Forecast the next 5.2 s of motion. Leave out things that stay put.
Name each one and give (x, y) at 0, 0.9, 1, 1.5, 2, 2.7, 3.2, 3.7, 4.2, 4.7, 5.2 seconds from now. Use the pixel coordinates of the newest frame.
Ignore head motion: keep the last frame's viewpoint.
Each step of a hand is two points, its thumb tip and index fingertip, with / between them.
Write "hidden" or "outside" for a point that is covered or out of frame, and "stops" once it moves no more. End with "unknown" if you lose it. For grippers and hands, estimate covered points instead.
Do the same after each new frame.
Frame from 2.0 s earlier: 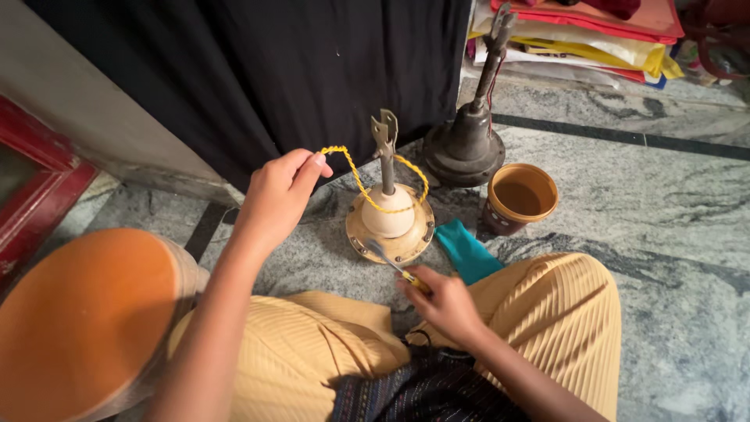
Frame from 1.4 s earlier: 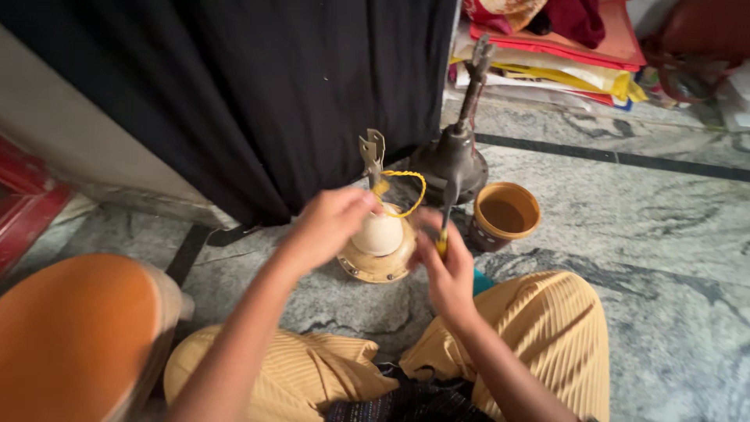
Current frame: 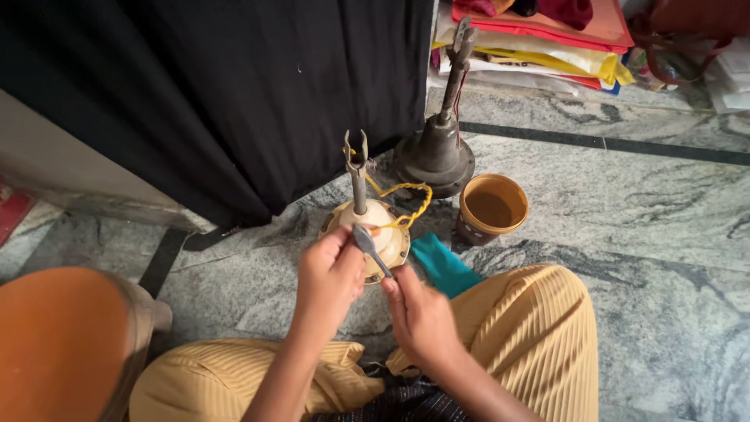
grey and yellow toothbrush: (389, 274) (407, 252) (408, 253) (416, 258) (405, 282) (381, 311) (396, 267) (394, 284) (426, 289) (400, 281) (454, 284)
twisted yellow wire: (412, 217) (387, 277) (385, 283) (366, 262) (371, 266) (379, 251) (366, 261) (374, 278) (373, 275) (386, 264) (391, 257)
left hand: (365, 236)/(381, 234) (353, 309)/(354, 288) (365, 303)/(367, 294) (354, 287)/(354, 279) (354, 295)/(363, 288) (339, 299)/(353, 309) (327, 323)/(336, 332) (369, 352)/(381, 358) (367, 290)/(381, 287) (365, 296)/(380, 302) (357, 302)/(372, 306)
right hand: (390, 284)/(393, 275) (393, 244)/(387, 260) (395, 248)/(386, 259) (411, 255)/(404, 266) (406, 282)/(409, 295) (382, 315)/(387, 317) (398, 267)/(393, 280) (375, 281)/(365, 284) (403, 281)/(405, 295) (382, 273)/(369, 273) (432, 269)/(435, 289)

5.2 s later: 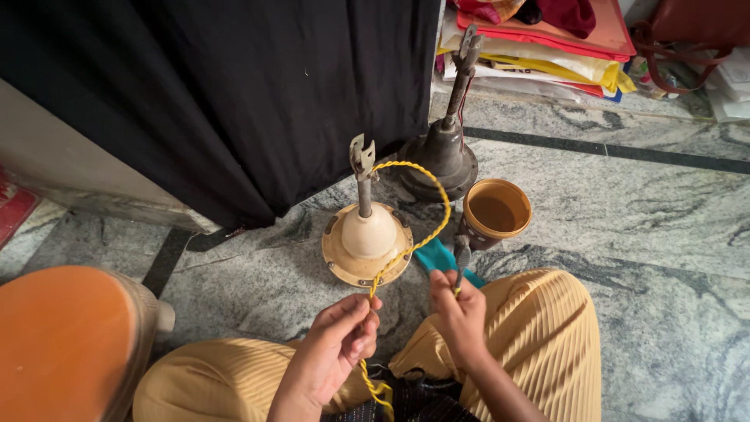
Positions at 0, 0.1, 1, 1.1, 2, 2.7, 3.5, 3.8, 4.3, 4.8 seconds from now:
grey and yellow toothbrush: (457, 288) (452, 283) (405, 301) (399, 307) (401, 304) (432, 250) (426, 251) (409, 261) (394, 265) (387, 228)
twisted yellow wire: (395, 260) (394, 257) (404, 261) (401, 259) (396, 256) (334, 277) (330, 285) (336, 288) (373, 282) (354, 195)
left hand: (361, 304)/(376, 309) (361, 298)/(374, 307) (363, 296)/(380, 307) (359, 297)/(374, 310) (364, 304)/(375, 317) (267, 316)/(279, 328) (260, 314)/(269, 340) (265, 317)/(272, 344) (361, 222)/(369, 221) (352, 222)/(361, 224)
right hand: (435, 272)/(437, 293) (441, 283)/(441, 279) (404, 297)/(415, 324) (399, 303)/(407, 324) (399, 302)/(400, 318) (434, 250)/(419, 260) (414, 243)/(407, 253) (390, 254)/(384, 259) (379, 270)/(375, 274) (389, 232)/(386, 238)

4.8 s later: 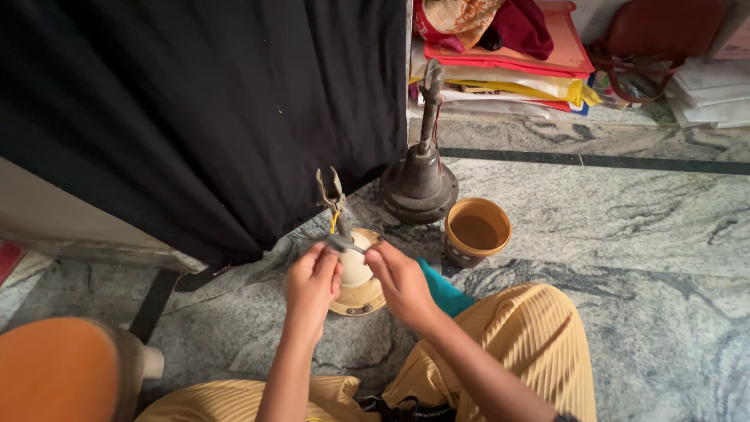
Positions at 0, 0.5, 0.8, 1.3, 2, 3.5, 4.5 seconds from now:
grey and yellow toothbrush: (369, 253) (371, 241) (374, 234) (356, 300) (374, 283) (397, 249) (384, 260)
twisted yellow wire: (334, 223) (328, 262) (321, 265) (318, 271) (317, 284) (256, 222) (297, 223)
left hand: (334, 250)/(344, 251) (329, 277)/(340, 272) (321, 287)/(330, 277) (316, 306)/(315, 298) (314, 313)/(324, 310) (251, 226)/(260, 200) (354, 162)/(330, 159)
right hand: (371, 258)/(369, 263) (354, 245)/(361, 240) (363, 237)/(370, 234) (352, 306)/(361, 301) (362, 288)/(362, 284) (392, 250)/(394, 254) (383, 240)/(381, 263)

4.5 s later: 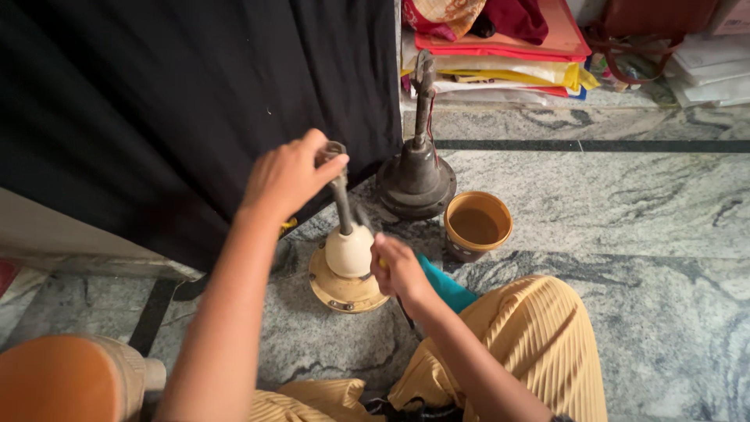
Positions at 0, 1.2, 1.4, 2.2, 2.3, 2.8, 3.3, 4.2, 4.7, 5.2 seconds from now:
cream ceiling fan motor with downrod: (349, 254) (346, 252) (341, 249) (335, 253) (335, 254) (334, 251) (332, 250) (336, 238) (336, 229) (335, 231)
grey and yellow toothbrush: (381, 257) (304, 233) (338, 257) (372, 246) (372, 266) (391, 301) (380, 275) (389, 297) (394, 284) (406, 254)
twisted yellow wire: (288, 224) (212, 233) (256, 277) (253, 274) (254, 272) (260, 271) (214, 228) (221, 225) (226, 224) (225, 237)
left hand: (344, 158)/(319, 156) (283, 155)/(270, 173) (283, 153)/(271, 171) (273, 153)/(262, 173) (275, 152)/(263, 173) (271, 146)/(261, 165) (265, 143)/(256, 162) (270, 137)/(262, 154) (277, 135)/(268, 152) (293, 147)/(279, 168)
right hand: (379, 237)/(377, 260) (305, 227)/(295, 249) (338, 251)/(333, 263) (373, 257)/(370, 235) (370, 270)/(367, 249) (385, 305)/(374, 285) (381, 277)/(375, 268) (400, 309)/(393, 291) (406, 295)/(401, 280) (407, 264)/(410, 254)

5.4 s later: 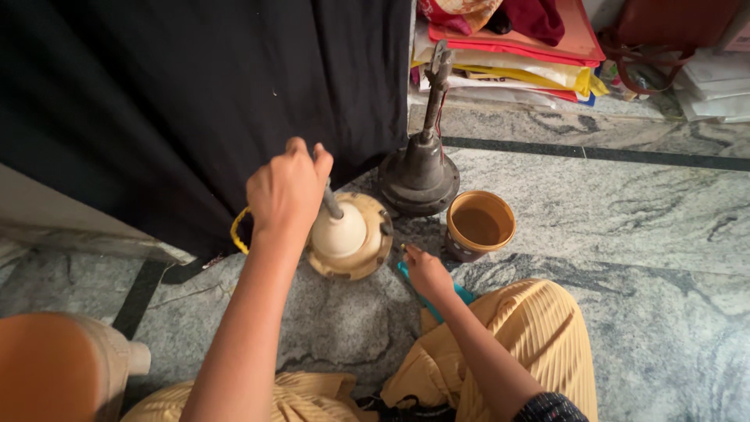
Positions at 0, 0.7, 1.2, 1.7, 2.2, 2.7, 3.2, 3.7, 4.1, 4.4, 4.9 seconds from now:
cream ceiling fan motor with downrod: (342, 230) (320, 231) (316, 233) (318, 236) (325, 228) (336, 227) (343, 232) (330, 254) (327, 267) (318, 265) (326, 284)
grey and yellow toothbrush: (404, 247) (390, 270) (351, 296) (345, 290) (373, 284) (398, 276) (400, 275) (394, 276) (382, 276) (377, 284) (384, 289)
twisted yellow wire: (234, 230) (194, 213) (198, 213) (210, 211) (230, 206) (282, 246) (264, 291) (263, 326) (319, 302) (316, 299) (326, 320)
left hand: (319, 144)/(299, 166) (249, 124)/(238, 140) (254, 120)/(246, 138) (268, 120)/(259, 139) (317, 131)/(287, 143) (324, 193)/(313, 161) (354, 202)/(344, 201) (316, 221)/(325, 236) (316, 234)/(323, 246) (314, 233)/(320, 249) (324, 249)/(329, 264)
right hand: (407, 256)/(407, 246) (384, 289)/(386, 288) (359, 306)/(362, 303) (356, 303)/(352, 298) (378, 291)/(384, 289) (401, 285)/(406, 283) (404, 281)/(409, 280) (399, 287)/(402, 282) (387, 289)/(387, 283) (383, 299)/(388, 294) (388, 302)/(389, 297)

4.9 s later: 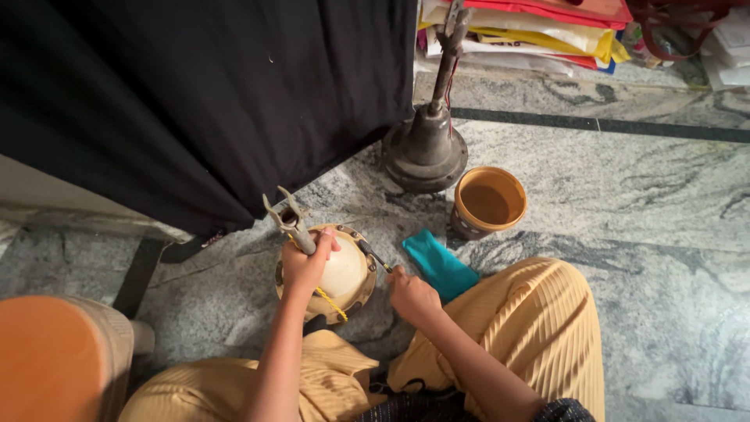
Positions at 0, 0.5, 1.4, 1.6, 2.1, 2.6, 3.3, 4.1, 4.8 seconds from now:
grey and yellow toothbrush: (389, 270) (390, 275) (388, 274) (369, 261) (373, 268) (377, 270) (386, 278) (400, 265) (382, 293)
left hand: (329, 232)/(334, 247) (322, 240)/(328, 254) (337, 252)/(336, 269) (332, 253)/(333, 270) (332, 253)/(333, 269) (338, 256)/(336, 265) (332, 252)/(333, 268) (320, 248)/(322, 266) (320, 247)/(322, 264)
right hand: (394, 282)/(395, 277) (394, 288)/(398, 282) (391, 284)/(394, 280) (378, 272)/(383, 268) (380, 277)/(383, 278) (382, 281)/(386, 280) (394, 298)/(396, 294) (410, 286)/(415, 269) (386, 309)/(396, 305)

